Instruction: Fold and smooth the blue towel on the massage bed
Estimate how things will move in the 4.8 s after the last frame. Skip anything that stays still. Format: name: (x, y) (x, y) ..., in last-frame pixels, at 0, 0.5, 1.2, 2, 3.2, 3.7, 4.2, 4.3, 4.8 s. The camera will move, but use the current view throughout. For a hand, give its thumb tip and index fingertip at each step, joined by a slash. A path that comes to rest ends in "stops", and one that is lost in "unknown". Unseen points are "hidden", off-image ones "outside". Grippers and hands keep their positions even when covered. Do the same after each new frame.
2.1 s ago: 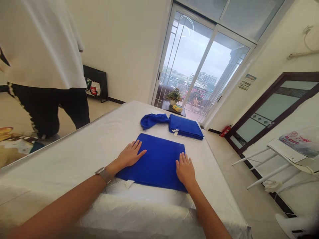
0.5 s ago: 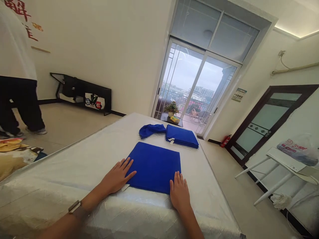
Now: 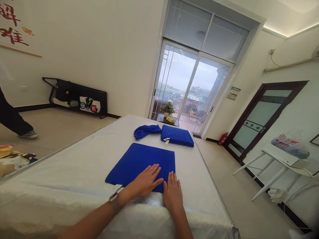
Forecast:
left hand: (160, 181)/(162, 169) (137, 178)/(138, 165) (128, 183)/(127, 163) (123, 186)/(130, 176) unknown
right hand: (166, 183)/(169, 173) (165, 182)/(170, 173) (165, 180)/(170, 171) (165, 172)/(170, 166) stops

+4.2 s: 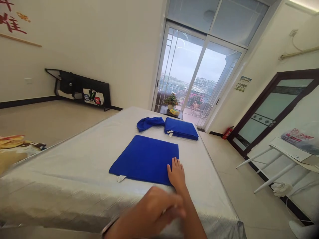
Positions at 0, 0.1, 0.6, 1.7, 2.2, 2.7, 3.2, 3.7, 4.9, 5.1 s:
left hand: (180, 204)/(176, 208) (183, 189)/(176, 192) (157, 172)/(159, 161) (138, 167)/(134, 155) (156, 176)/(158, 163) (129, 172)/(127, 157) (124, 170)/(122, 172) (124, 169)/(120, 175) (138, 152)/(135, 143) (138, 152)/(135, 144)
right hand: (169, 164)/(173, 158) (169, 165)/(174, 158) (169, 165)/(173, 158) (166, 174)/(172, 165) (168, 175)/(172, 166) (167, 174)/(173, 165) (170, 167)/(174, 160) (169, 158)/(174, 153) unknown

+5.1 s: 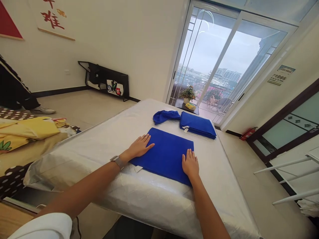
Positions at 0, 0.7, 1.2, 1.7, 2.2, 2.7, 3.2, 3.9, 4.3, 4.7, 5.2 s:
left hand: (154, 145)/(151, 136) (153, 145)/(151, 137) (162, 143)/(158, 135) (182, 146)/(182, 140) (163, 135)/(160, 130) (163, 134)/(159, 130) (163, 135)/(160, 130) (180, 144)/(179, 137) (178, 148)/(178, 142) (156, 144)/(154, 136) (158, 143)/(156, 133)
right hand: (184, 155)/(189, 150) (186, 145)/(190, 142) (186, 145)/(190, 142) (187, 146)/(190, 142) (187, 146)/(190, 142) (187, 146)/(191, 142) (183, 150)/(188, 145) (184, 150)/(188, 145) (185, 150)/(189, 145) (186, 150)/(189, 145) (184, 161)/(189, 155)

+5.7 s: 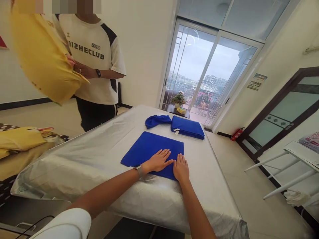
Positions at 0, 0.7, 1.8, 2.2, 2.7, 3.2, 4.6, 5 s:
left hand: (171, 161)/(171, 152) (141, 156)/(139, 145) (144, 165)/(143, 151) (145, 166)/(143, 151) (145, 166)/(143, 151) (151, 162)/(150, 149) (149, 147)/(145, 139) (148, 147)/(145, 140)
right hand: (175, 161)/(179, 154) (172, 168)/(178, 161) (172, 169)/(178, 161) (172, 168)/(178, 160) (175, 153)/(181, 149) unknown

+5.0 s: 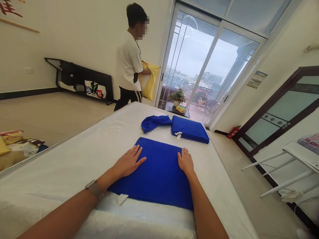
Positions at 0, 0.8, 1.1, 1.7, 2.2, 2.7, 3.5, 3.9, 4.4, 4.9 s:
left hand: (145, 160)/(142, 149) (181, 158)/(181, 152) (156, 149)/(154, 143) (153, 147)/(148, 140) (153, 147)/(147, 140) (151, 147)/(146, 138) (160, 160)/(159, 151) (143, 158)/(138, 146) stops
right hand: (179, 154)/(183, 149) (181, 155)/(182, 149) (180, 154)/(183, 149) (181, 154)/(183, 149) (179, 159)/(183, 153) (179, 161)/(183, 155) (180, 162)/(183, 155) (180, 161)/(183, 155) (180, 161)/(183, 155) (180, 171)/(184, 163)

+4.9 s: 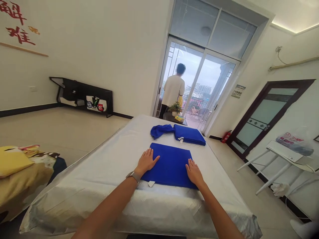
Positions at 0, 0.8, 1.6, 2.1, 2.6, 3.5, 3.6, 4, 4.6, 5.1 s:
left hand: (159, 156)/(153, 149) (190, 172)/(188, 163) (159, 171)/(156, 160) (158, 171)/(157, 161) (159, 171)/(156, 161) (190, 178)/(190, 168) (183, 177)/(181, 166) (154, 175)/(152, 163) (155, 178)/(151, 163) (191, 168)/(187, 160)
right hand: (187, 164)/(189, 159) (189, 172)/(189, 165) (193, 169)/(192, 162) unknown

